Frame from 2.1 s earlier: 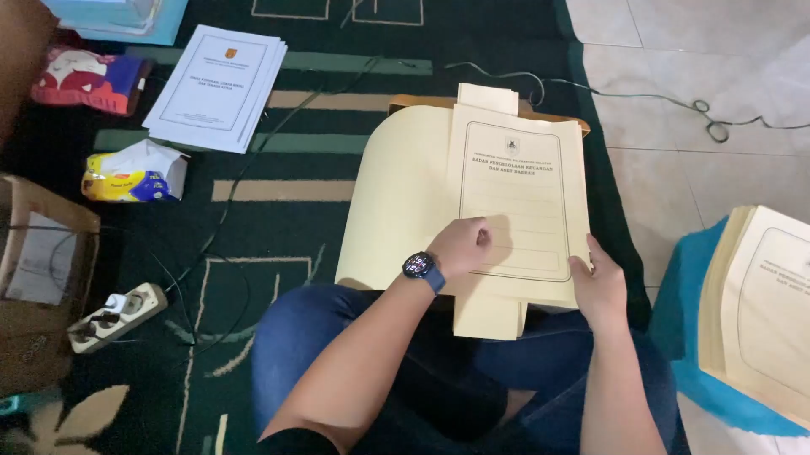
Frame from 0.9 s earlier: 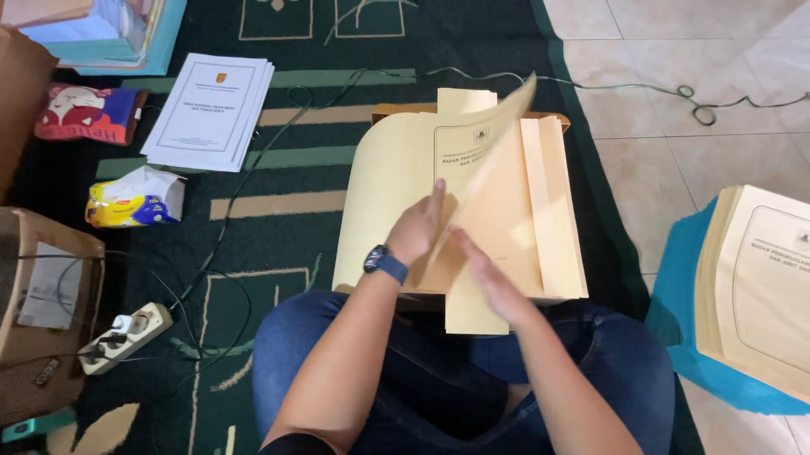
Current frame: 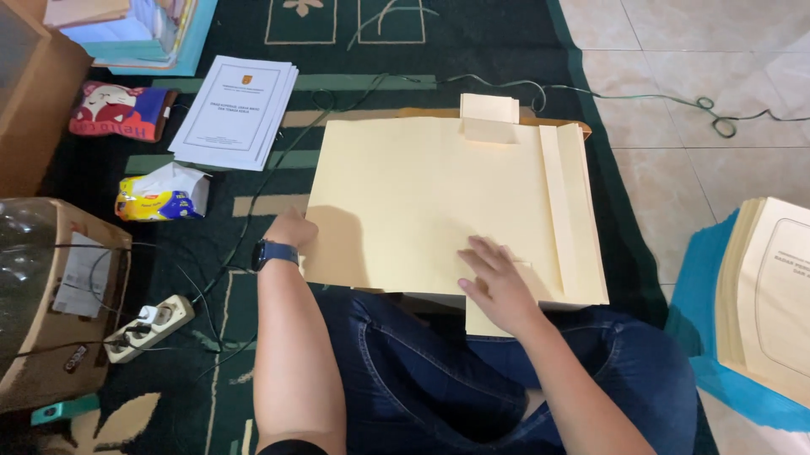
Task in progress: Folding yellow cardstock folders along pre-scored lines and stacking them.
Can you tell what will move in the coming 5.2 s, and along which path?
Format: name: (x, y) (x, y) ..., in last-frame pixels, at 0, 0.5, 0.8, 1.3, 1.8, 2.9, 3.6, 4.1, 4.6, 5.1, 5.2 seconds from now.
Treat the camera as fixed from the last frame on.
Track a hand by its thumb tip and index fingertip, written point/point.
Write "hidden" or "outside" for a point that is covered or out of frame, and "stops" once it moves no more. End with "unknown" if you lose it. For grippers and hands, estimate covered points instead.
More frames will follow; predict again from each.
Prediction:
yellow printed cardstock folder: (449, 206) (477, 210) (482, 209) (473, 203) (462, 197) stops
left hand: (309, 230)/(301, 225) (423, 216)/(412, 197) (464, 229)/(464, 203) (466, 273)/(472, 214) (484, 295)/(474, 213) (474, 299)/(477, 216) (480, 304)/(479, 212) (484, 303)/(481, 212) stops
right hand: (460, 280)/(457, 252) (479, 272)/(487, 240) (503, 259)/(516, 233) (536, 235)/(552, 208) (510, 145)/(543, 119) (488, 307)/(506, 235) (458, 132)/(477, 102) (470, 115)/(480, 91) (506, 122)/(521, 96) (547, 200)/(575, 173) (554, 225)/(576, 194)

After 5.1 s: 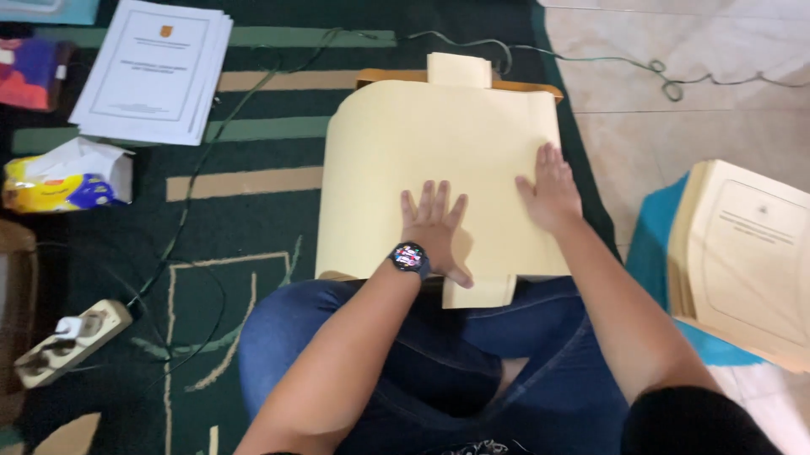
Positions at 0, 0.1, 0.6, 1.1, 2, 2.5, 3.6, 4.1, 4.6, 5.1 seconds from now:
yellow printed cardstock folder: (443, 179) (440, 179) (446, 176) (447, 178) (351, 174) stops
yellow printed cardstock folder: (753, 253) (753, 253) (753, 253) (753, 253) (753, 253) (731, 245) (477, 184) (483, 184) stops
left hand: (470, 287)/(460, 196) (468, 285)/(458, 195) (467, 285)/(457, 193) (463, 285)/(453, 195) (577, 246)/(570, 214) (577, 242)/(562, 213) (439, 215)/(426, 191) (424, 213)/(410, 191) (420, 211)/(406, 194) (418, 209)/(407, 200)
right hand: (518, 178)/(543, 151) (525, 203)/(544, 172) (519, 133)/(525, 103) (537, 206)/(536, 172) (684, 300)/(716, 298) (686, 296)/(681, 305) (541, 239)/(554, 224) (546, 251)/(552, 230) (540, 249)/(550, 229) (553, 215)/(514, 201)

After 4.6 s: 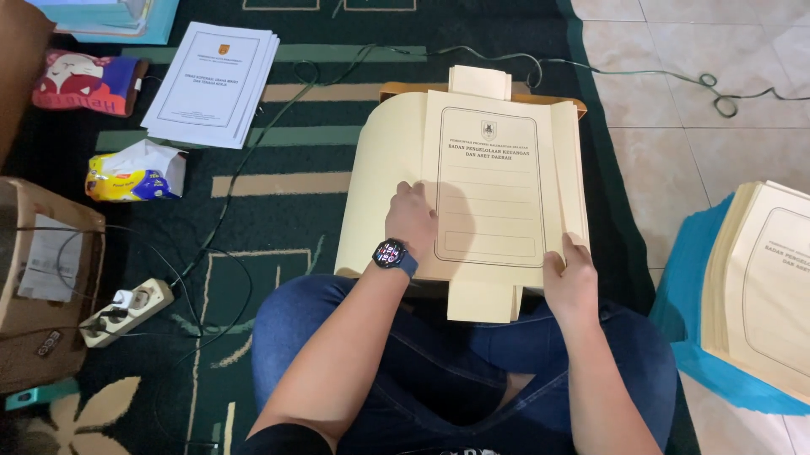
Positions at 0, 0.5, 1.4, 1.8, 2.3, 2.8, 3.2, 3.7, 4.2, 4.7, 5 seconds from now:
yellow printed cardstock folder: (500, 190) (496, 185) (454, 193) (462, 197) (464, 194) (458, 198) (454, 191) (455, 198) (452, 191) (456, 195) (457, 198)
left hand: (430, 211)/(418, 195) (430, 211)/(420, 201) (445, 197)/(445, 179) (434, 211)/(434, 182) (435, 208)/(434, 179) (432, 209)/(432, 179) (433, 205)/(430, 175) (433, 209)/(429, 178) (436, 210)/(431, 179) stops
right hand: (552, 256)/(565, 237) (561, 220)/(523, 205) (436, 251)/(438, 230) (478, 248)/(480, 224) (530, 239)/(545, 215) (533, 140)/(545, 117) (517, 219)/(535, 181) (452, 305)/(462, 229) (471, 250)/(477, 215) (433, 111)/(460, 89) (459, 115)/(487, 94)

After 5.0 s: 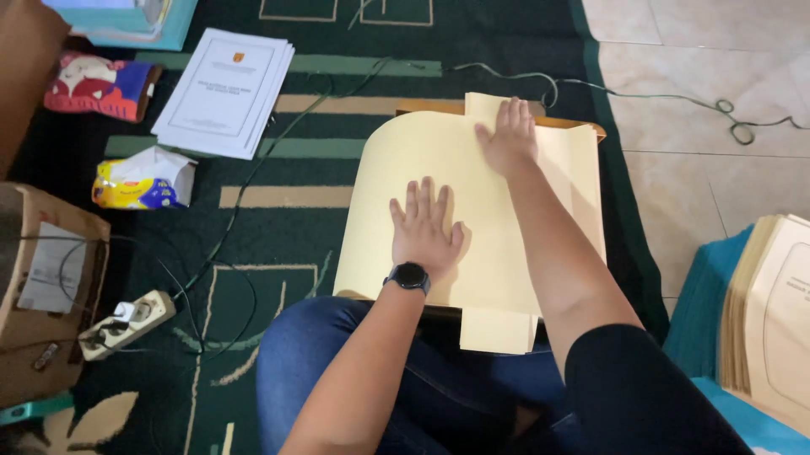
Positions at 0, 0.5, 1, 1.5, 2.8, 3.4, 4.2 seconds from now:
yellow printed cardstock folder: (472, 209) (469, 204) (469, 208) (462, 214) (423, 200) stops
yellow printed cardstock folder: (781, 310) (781, 310) (781, 310) (781, 310) (781, 310) outside (524, 211)
left hand: (457, 226)/(445, 190) (459, 225)/(444, 188) (469, 181)/(455, 148) (479, 186)/(463, 150) (508, 288)/(495, 249) (509, 288)/(497, 248) (471, 257)/(458, 230)
right hand: (477, 125)/(506, 105) (543, 231)/(568, 202) (552, 277)/(576, 242) (554, 281)/(579, 244) (742, 381)/(762, 373) (757, 377)/(767, 374) (493, 319)/(494, 288)

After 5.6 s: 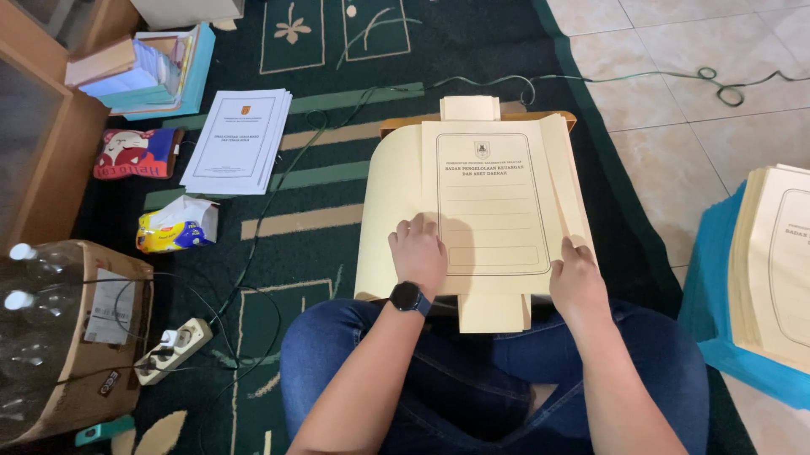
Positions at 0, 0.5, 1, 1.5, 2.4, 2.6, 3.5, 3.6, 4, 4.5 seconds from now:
yellow printed cardstock folder: (496, 206) (497, 195) (433, 205) (466, 211) (459, 207) (453, 205) (451, 205) (453, 203) (456, 199) (459, 204)
left hand: (438, 241)/(434, 230) (428, 236)/(422, 209) (394, 238)/(398, 204) (438, 232)/(438, 208) (433, 227)/(431, 200) (430, 226)/(429, 199) (432, 230)/(429, 200) (433, 229)/(430, 201) (433, 224)/(424, 193) (440, 229)/(432, 198)
right hand: (558, 265)/(568, 242) (490, 258)/(463, 239) (432, 278)/(426, 262) (486, 234)/(488, 229) (515, 141)/(533, 118) (505, 170)/(528, 140) (473, 276)/(470, 222) (467, 225)/(474, 188) (442, 125)/(457, 101) (515, 165)/(539, 138)

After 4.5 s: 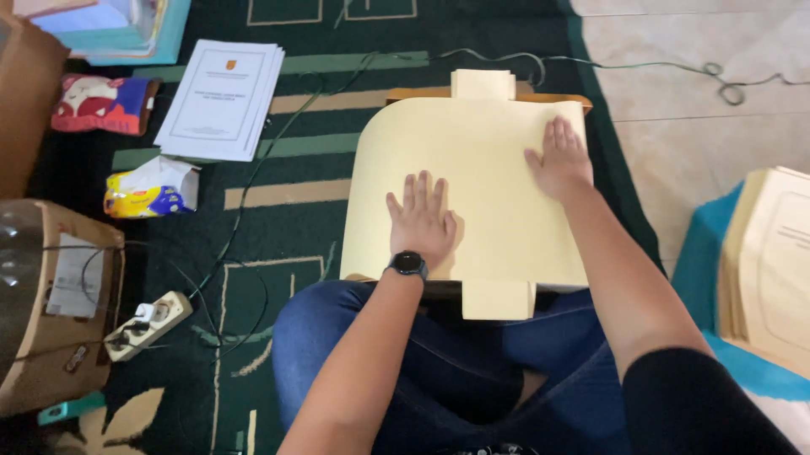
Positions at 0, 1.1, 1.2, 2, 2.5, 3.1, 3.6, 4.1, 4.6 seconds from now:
yellow printed cardstock folder: (778, 268) (778, 268) (778, 268) outside (694, 128) (504, 184) (511, 195) (501, 183) (460, 197)
left hand: (449, 215)/(441, 181) (498, 236)/(499, 203) (501, 235)/(494, 205) (492, 239)/(484, 212) (496, 225)/(514, 219) (457, 221)/(443, 194) (485, 232)/(473, 236) (425, 188)/(441, 203) (329, 226)/(317, 225)
right hand: (526, 151)/(551, 125) (682, 292)/(690, 273) (726, 318)/(751, 300) (749, 329)/(748, 324) (641, 243)/(642, 198) (561, 242)/(581, 231) (567, 249)/(589, 232) (482, 261)/(453, 223) (492, 271)/(488, 241)

